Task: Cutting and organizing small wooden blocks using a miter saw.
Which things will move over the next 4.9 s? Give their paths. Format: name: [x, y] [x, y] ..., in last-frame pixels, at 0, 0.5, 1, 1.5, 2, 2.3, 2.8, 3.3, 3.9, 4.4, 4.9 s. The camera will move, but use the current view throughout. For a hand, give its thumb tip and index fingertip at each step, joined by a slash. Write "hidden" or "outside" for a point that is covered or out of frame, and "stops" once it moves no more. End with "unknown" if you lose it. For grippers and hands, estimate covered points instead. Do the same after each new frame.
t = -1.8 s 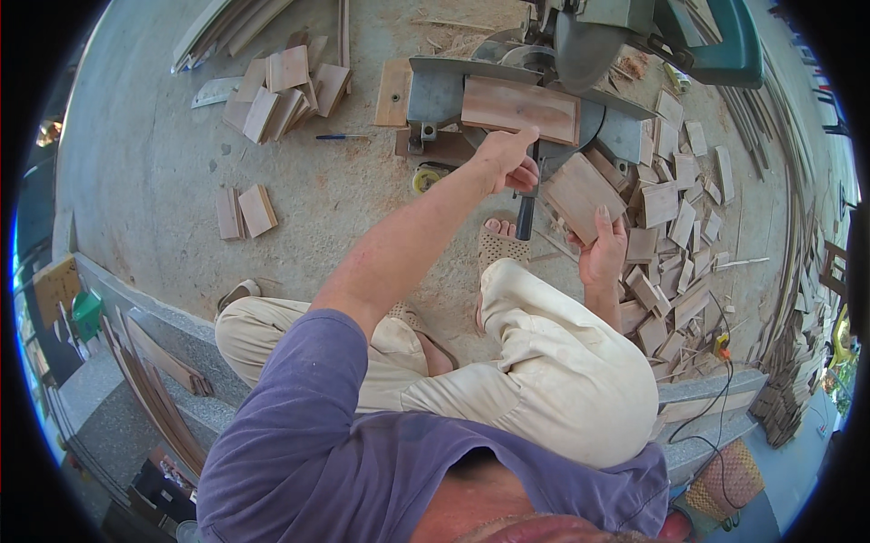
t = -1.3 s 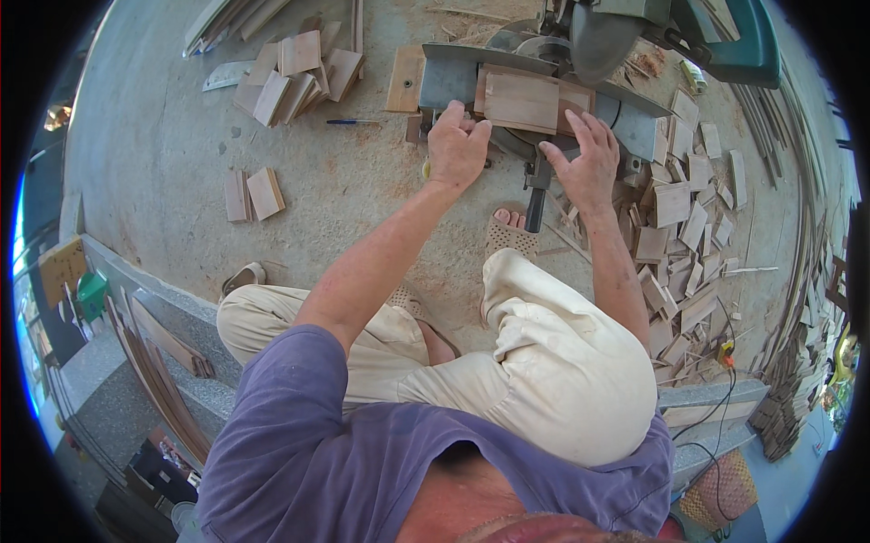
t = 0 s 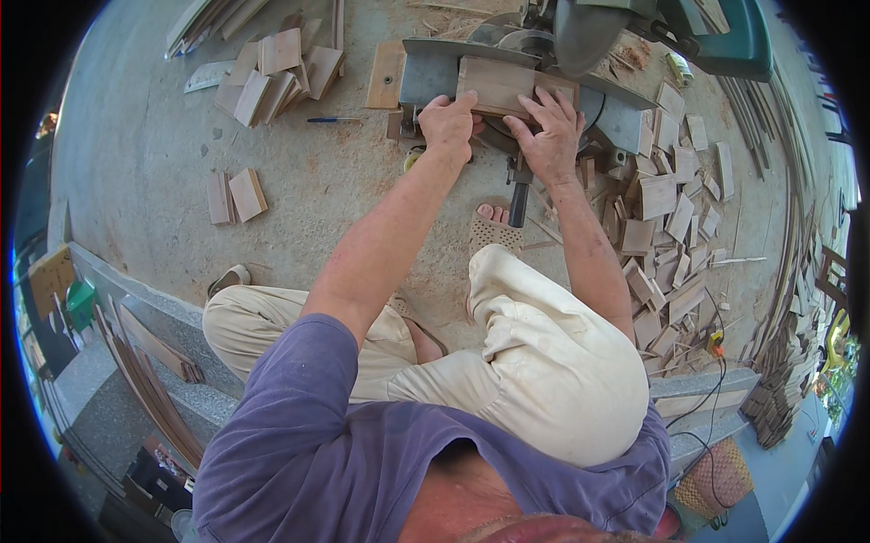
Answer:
flat wooden template block: [496, 86] [498, 88] [507, 86] [508, 87] [506, 88] [507, 87] [498, 98] [448, 188] [438, 211] [455, 204] [455, 229]
long reddish wooden board: [514, 90] [518, 94] [505, 92] [505, 93] [503, 94] [504, 94] [492, 106] [431, 190] [429, 204] [301, 127] [219, 107]
miter saw head with green handle: [731, 43] [730, 43] [669, 131] [662, 139] [649, 145] [638, 152] [692, 95] [710, 31] stops
left hand: [475, 93]/[460, 96] [475, 94]/[467, 107] [477, 98]/[473, 112] [482, 96]/[476, 111] [482, 95]/[477, 109] [482, 94]/[477, 109] [474, 103]/[466, 107] [430, 212]/[421, 205] [426, 211]/[431, 208] [275, 129]/[290, 126] [268, 195]/[248, 203]

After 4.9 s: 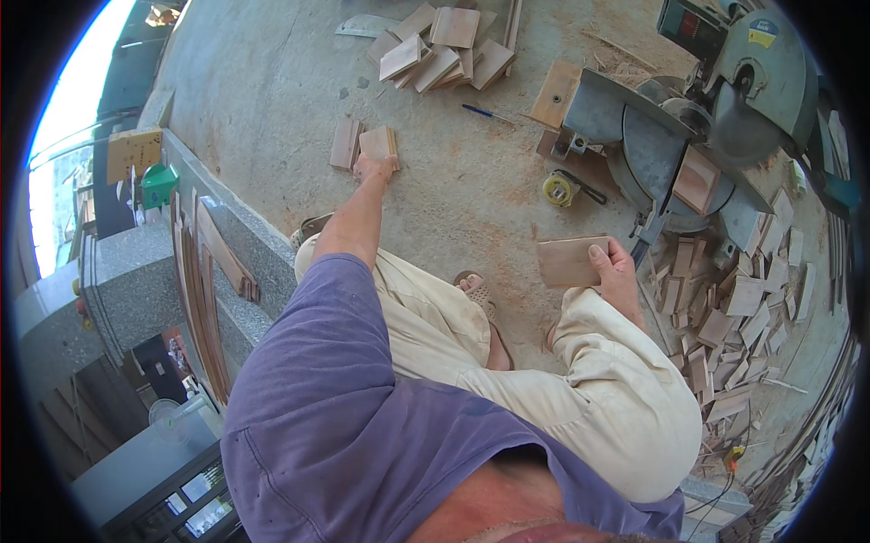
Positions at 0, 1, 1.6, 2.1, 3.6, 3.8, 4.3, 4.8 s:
flat wooden template block: [572, 261] [692, 241] [658, 160] [659, 151] [590, 234] [595, 256] [590, 259] [637, 255]
pale square wooden block: [379, 145] [657, 153] [663, 141] [659, 155] [431, 62] stops
grooved brown wooden block: [345, 143] [345, 143] [345, 143] [345, 143] [345, 143] [350, 136] [351, 154] [584, 156]
left hand: [394, 158]/[371, 158] [643, 167]/[637, 180] [635, 175]/[623, 153] [640, 174]/[628, 135] [391, 102]/[381, 109] [358, 146]/[342, 146] [353, 152]/[330, 159] [573, 151]/[573, 150]
right hand: [595, 248]/[586, 246] [711, 256]/[712, 247] [661, 196]/[688, 178] [662, 188]/[681, 169] [614, 241]/[620, 229] [619, 261]/[624, 247] [612, 263]/[617, 251] [662, 272]/[666, 264]

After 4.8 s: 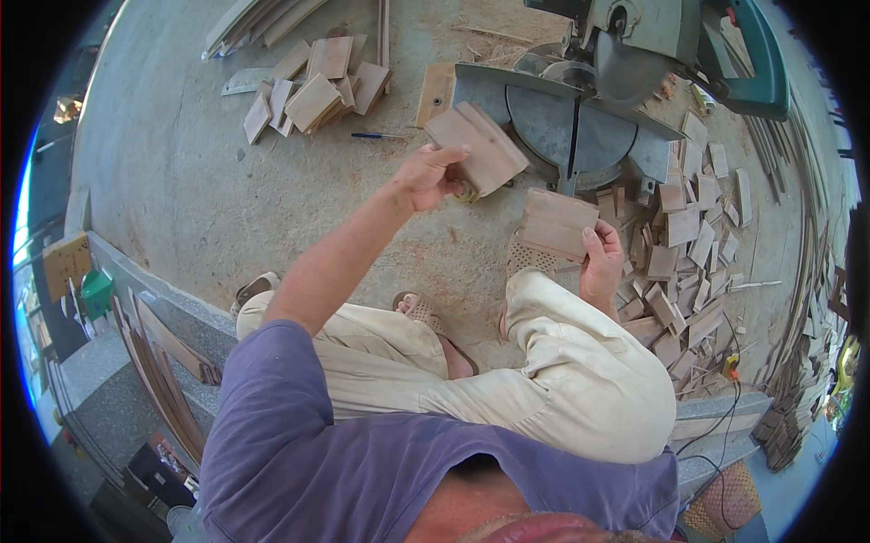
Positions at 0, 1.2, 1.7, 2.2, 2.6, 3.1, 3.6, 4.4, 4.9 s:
flat wooden template block: [559, 224] [542, 127] [538, 115] [539, 114] [537, 113] [538, 115] [544, 116] stops
grooved brown wooden block: [476, 148] [548, 110] [544, 118] [544, 117] [543, 117] [546, 119] stops
miter saw head with green handle: [752, 65] [752, 65] [752, 65] [752, 65] [752, 65] [752, 65] [745, 99] [697, 173] [681, 183]
left hand: [465, 147]/[466, 145] [515, 148]/[504, 133] [519, 140]/[504, 114] [516, 141]/[496, 127] [524, 118]/[507, 120] [522, 120]/[515, 129] [528, 121]/[512, 121] [525, 120]/[519, 130] [526, 118]/[518, 129]
right hand: [589, 231]/[590, 222] [552, 165]/[566, 133] [551, 148]/[562, 121] [548, 147]/[563, 120] [552, 149]/[567, 122] [614, 136]/[621, 127] [738, 2]/[725, 14] [738, 135]/[732, 114] [727, 158]/[725, 136]

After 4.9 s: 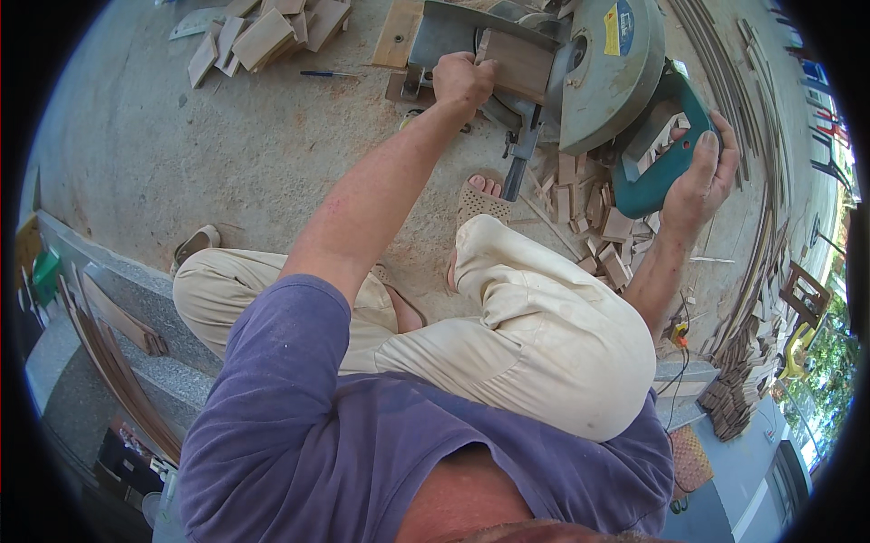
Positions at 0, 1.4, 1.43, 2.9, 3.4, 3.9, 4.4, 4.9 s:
flat wooden template block: [518, 65] [267, 91] [286, 99] stops
grooved brown wooden block: [518, 69] [266, 78] [280, 89] stops
miter saw head with green handle: [663, 147] [750, 41] stops
left hand: [492, 64]/[483, 74] [294, 110]/[292, 116] [309, 125]/[308, 130] [322, 273]/[317, 248] [267, 364]/[248, 338] [138, 430]/[133, 405] [159, 349]/[174, 325] [167, 291]/[194, 273]
right hand: [711, 134]/[710, 113] [582, 244]/[576, 237] [574, 252]/[568, 245] unknown

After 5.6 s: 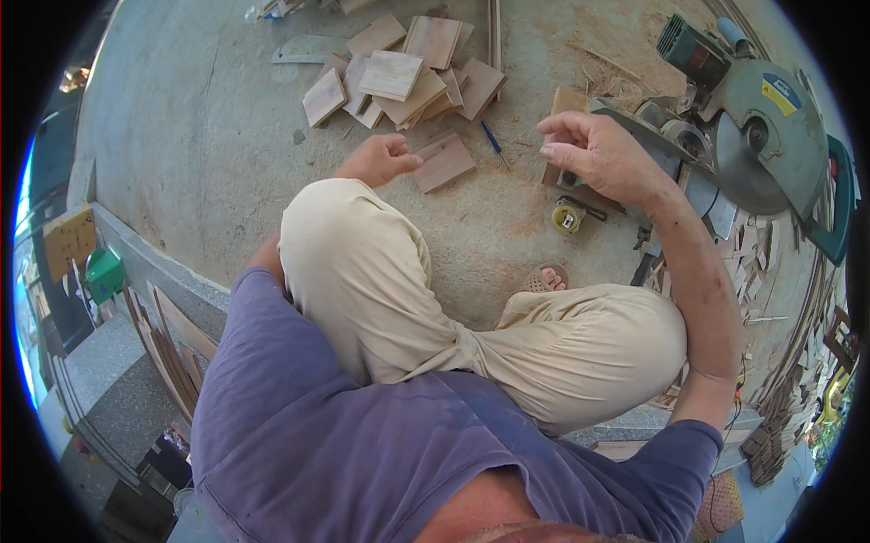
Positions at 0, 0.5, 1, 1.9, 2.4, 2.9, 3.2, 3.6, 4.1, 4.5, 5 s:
flat wooden template block: [443, 164] [427, 171] [403, 186] hidden hidden hidden hidden hidden hidden hidden hidden
pale square wooden block: [391, 75] [391, 75] [391, 75] [383, 94] [383, 104] [384, 124] [370, 95] [360, 88] stops
grooved brown wooden block: [436, 151] [419, 160] [387, 184] hidden hidden hidden hidden hidden hidden hidden hidden
stack of tan wooden blocks: [415, 99] [415, 99] [415, 99] [416, 125] [421, 150] [442, 169] [473, 177] [467, 180] [455, 162] [456, 170] [446, 186]
bunch of brown wooden blocks: hidden hidden hidden hidden hidden hidden [371, 181] [374, 168] [390, 135] [425, 146] [425, 146]
pinkish square wooden block: hidden hidden hidden hidden hidden hidden [413, 191] [413, 191] [413, 191] [402, 178] [389, 195]
left hand: [418, 168]/[407, 163] [426, 202]/[412, 180] [405, 181]/[399, 168] [391, 101]/[376, 96] [392, 118]/[376, 109] [381, 139]/[372, 130] [387, 151]/[378, 129] [383, 126]/[367, 121] [399, 117]/[388, 116] [412, 156]/[399, 146] [380, 183]/[377, 185]
right hand: [546, 144]/[542, 127] [479, 93]/[495, 97] [448, 130]/[453, 125] [427, 105]/[435, 95] [430, 129]/[435, 125] [448, 157]/[457, 162] [483, 169]/[487, 174] [476, 167]/[478, 168] [466, 145]/[462, 143] [471, 164]/[470, 164] [465, 178]/[462, 174]

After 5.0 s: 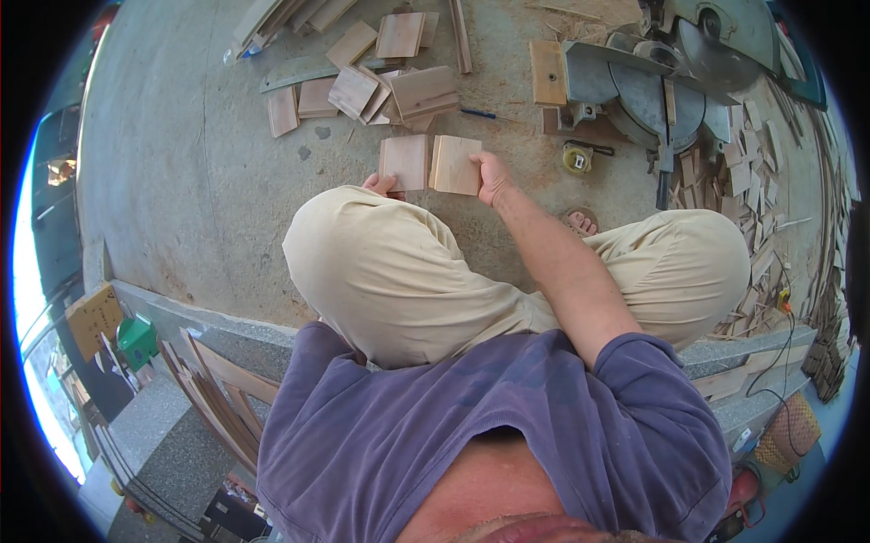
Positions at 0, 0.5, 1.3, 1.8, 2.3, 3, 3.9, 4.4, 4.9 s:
stack of tan wooden blocks: [455, 164] [446, 174] [462, 164] [468, 163] [465, 149] [465, 137] [492, 152] [461, 160] [469, 144]
bunch of brown wooden blocks: [424, 95] [424, 95] [424, 95] [424, 95] [424, 95] [424, 95] [444, 89] [443, 142] [448, 133]
pinkish square wooden block: [404, 162] [430, 174] [434, 132] hidden hidden hidden hidden hidden hidden
left hand: [392, 177]/[389, 180] [432, 176]/[422, 178] [432, 143]/[425, 134] [431, 127]/[415, 138] [456, 139]/[448, 151] [442, 116]/[448, 123] [436, 122]/[449, 88] [450, 154]/[434, 118] [384, 91]/[349, 94]
right hand: [471, 152]/[467, 151] [451, 144]/[446, 148] [474, 138]/[471, 140] [476, 140]/[479, 143] [468, 134]/[466, 131] [482, 108]/[458, 112] [512, 128]/[498, 129] [464, 144]/[454, 142] [470, 135]/[467, 129]

